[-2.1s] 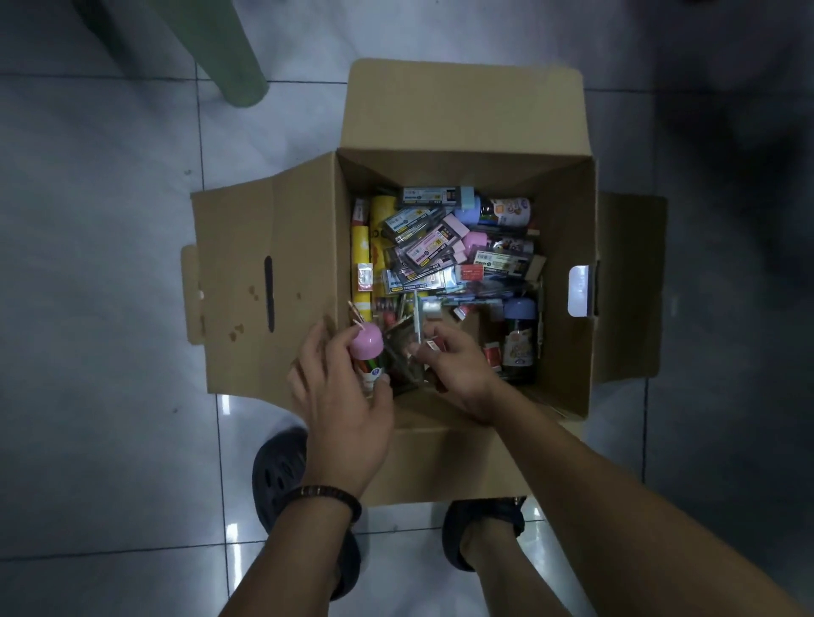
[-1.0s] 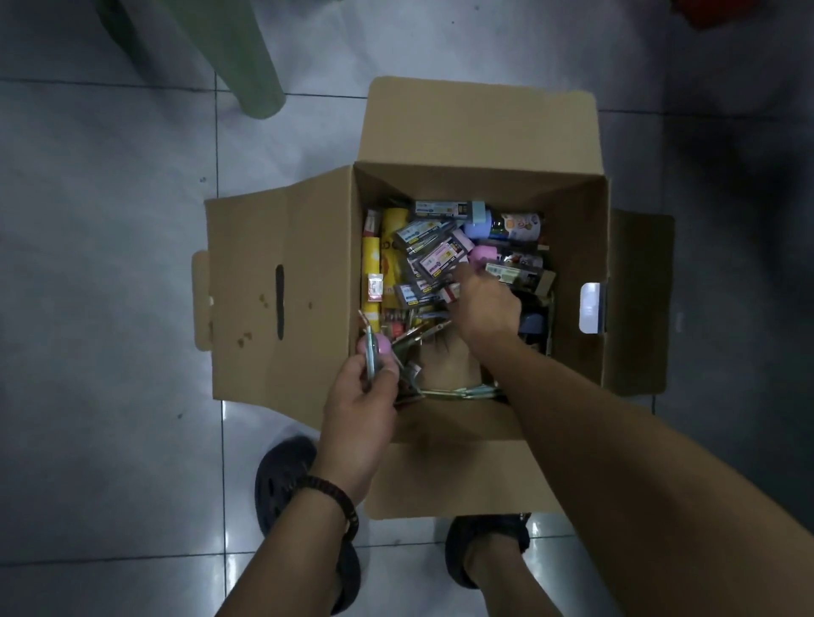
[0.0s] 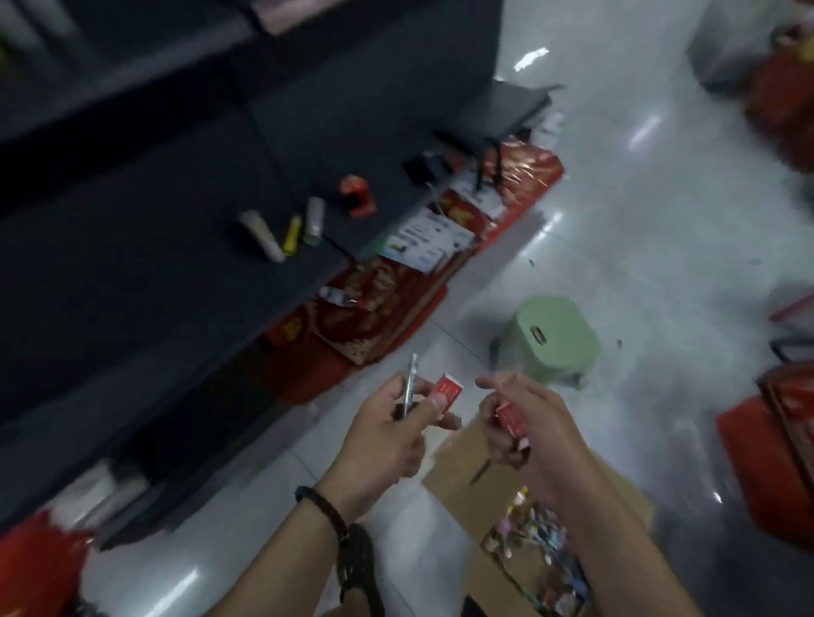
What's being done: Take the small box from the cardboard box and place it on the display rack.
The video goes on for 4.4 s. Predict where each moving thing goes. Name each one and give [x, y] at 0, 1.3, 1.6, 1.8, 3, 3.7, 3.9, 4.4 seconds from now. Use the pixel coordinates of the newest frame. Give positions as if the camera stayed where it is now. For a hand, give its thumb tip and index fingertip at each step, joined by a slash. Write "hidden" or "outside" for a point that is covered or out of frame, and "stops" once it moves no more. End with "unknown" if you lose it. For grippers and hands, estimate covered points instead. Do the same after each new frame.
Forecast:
light green pen: [410, 385] outside outside outside outside outside outside hidden
small red and white eraser box: [445, 392] outside outside outside hidden hidden hidden hidden
small red and white eraser box: [510, 419] outside outside outside outside outside outside hidden
small red and white eraser box: [521, 441] outside hidden hidden hidden hidden hidden hidden
left hand: [440, 398]/[437, 402] outside outside outside outside outside outside outside
right hand: [495, 381]/[477, 387] outside outside outside outside outside outside outside

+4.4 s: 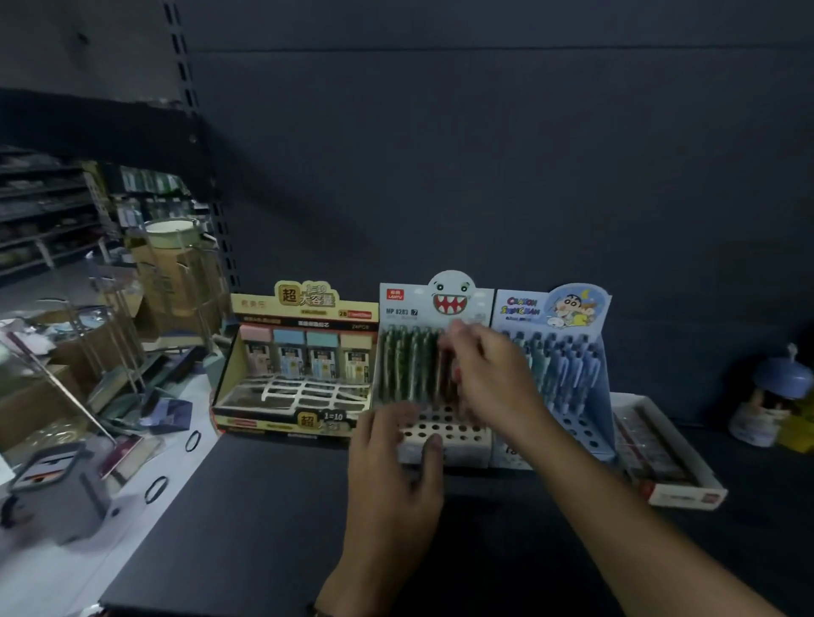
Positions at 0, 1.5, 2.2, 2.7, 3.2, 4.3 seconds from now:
small red and white eraser box: hidden [687, 403] [688, 420] [634, 412] hidden hidden
small red and white eraser box: hidden [647, 393] [648, 397] [602, 421] [614, 413] [638, 407]
left hand: [436, 436]/[427, 413] [664, 395]/[679, 404] [667, 399]/[665, 406] [603, 405]/[614, 391] [606, 415]/[615, 406] [670, 490]/[673, 482]
right hand: [458, 322]/[442, 343] [704, 423]/[708, 392] [697, 439]/[683, 397] [633, 406]/[649, 408] [625, 410]/[622, 411] [640, 409]/[654, 417]

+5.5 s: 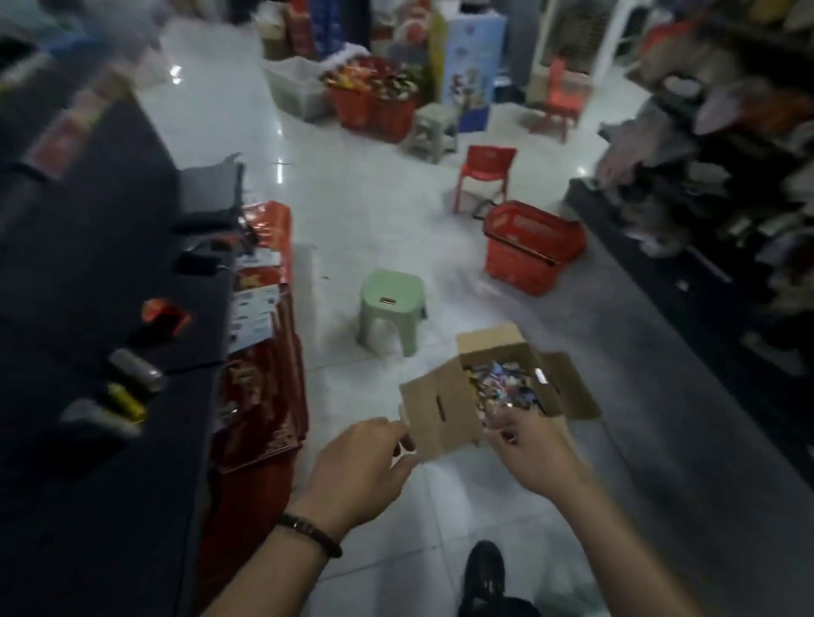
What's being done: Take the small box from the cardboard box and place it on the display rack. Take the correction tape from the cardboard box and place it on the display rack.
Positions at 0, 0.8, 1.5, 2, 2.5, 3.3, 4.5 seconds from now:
pink-capped flat case: hidden hidden [493, 380] [496, 374] [490, 317] [333, 329] hidden
pink-capped flat case: hidden hidden hidden [501, 378] [496, 315] [337, 400] hidden
left hand: [419, 449]/[414, 444] [505, 382]/[503, 383] [485, 383]/[488, 380] [482, 375]/[485, 372] [494, 317]/[497, 318] [352, 395]/[317, 376] unknown
right hand: [488, 434]/[488, 430] [544, 389]/[544, 392] [484, 380]/[490, 391] [488, 379]/[489, 382] [497, 320]/[495, 320] [356, 347]/[342, 337] unknown

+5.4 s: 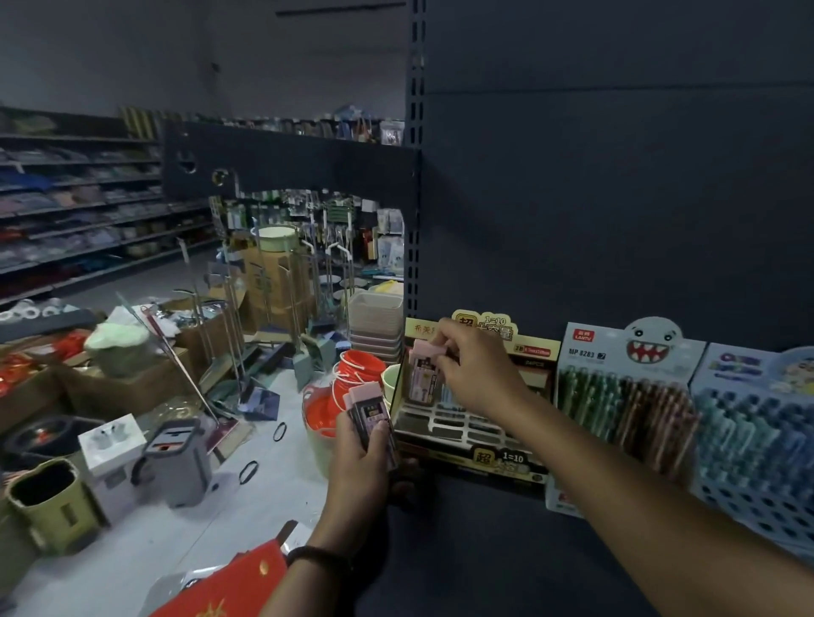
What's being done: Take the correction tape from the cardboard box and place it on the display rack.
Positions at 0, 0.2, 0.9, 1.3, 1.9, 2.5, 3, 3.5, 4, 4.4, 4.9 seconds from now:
pink-capped flat case: [373, 422] [376, 423] [408, 393] [431, 360] [422, 380] [418, 376] [415, 391] hidden hidden hidden hidden
pink-capped flat case: [354, 420] [355, 421] [378, 391] [353, 409] [364, 417] [365, 418] [373, 415] [419, 383] [415, 393] [414, 393] hidden
left hand: [382, 416]/[380, 401] [388, 416]/[386, 395] [401, 404]/[394, 376] [356, 416]/[359, 402] [364, 422]/[369, 403] [364, 424]/[369, 406] [371, 420]/[369, 404] [403, 442]/[384, 411] [418, 469]/[401, 422] [424, 474]/[407, 426] outside
right hand: [438, 358]/[433, 354] [430, 363]/[426, 356] [415, 378]/[420, 355] [445, 342]/[443, 336] [429, 361]/[421, 350] [427, 359]/[420, 350] [417, 349]/[420, 352] [443, 360]/[428, 345] [427, 377]/[422, 364] [457, 399]/[461, 378] outside

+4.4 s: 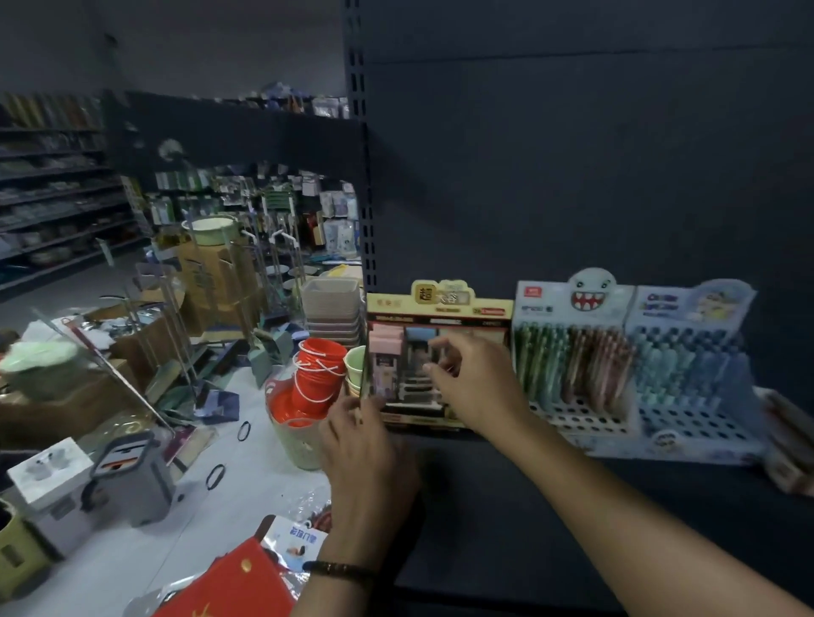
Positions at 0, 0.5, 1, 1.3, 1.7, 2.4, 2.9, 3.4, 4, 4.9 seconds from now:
left hand: [403, 440]/[382, 398] outside unknown
right hand: [427, 365]/[429, 346] outside unknown

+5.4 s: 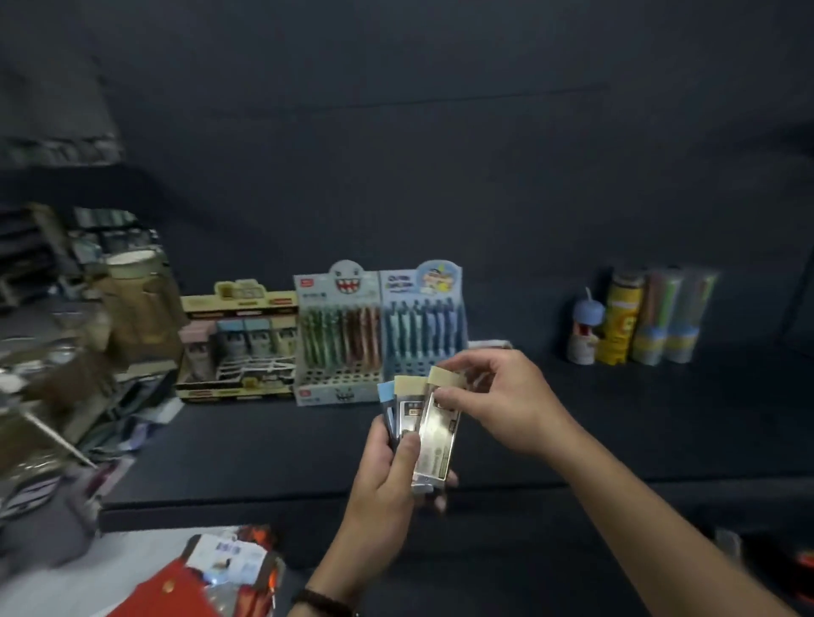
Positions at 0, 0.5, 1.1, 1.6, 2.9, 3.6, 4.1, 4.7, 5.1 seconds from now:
yellow-capped flat case: [439, 425] [307, 312] [271, 329] [274, 335] hidden hidden hidden hidden hidden
yellow-capped flat case: [408, 420] [254, 383] [203, 366] [214, 368] [267, 328] [270, 336] [268, 344] stops
blue-capped flat case: [389, 415] [228, 374] [169, 359] [174, 361] [198, 350] [204, 351] [209, 350] [210, 314] [212, 331]
left hand: [419, 431]/[422, 418] [248, 387]/[248, 367] [198, 368]/[189, 346] [208, 375]/[185, 348] [213, 364]/[211, 342] [216, 366]/[218, 348] [217, 364]/[212, 347] [234, 386]/[219, 368] [236, 393]/[231, 374]
right hand: [436, 393]/[439, 374] [319, 284]/[312, 279] [283, 310]/[276, 310] [285, 311]/[275, 314] [269, 309]/[263, 307] [273, 314]/[265, 311] [243, 305]/[248, 308] [233, 300]/[223, 295] [234, 317]/[223, 314]

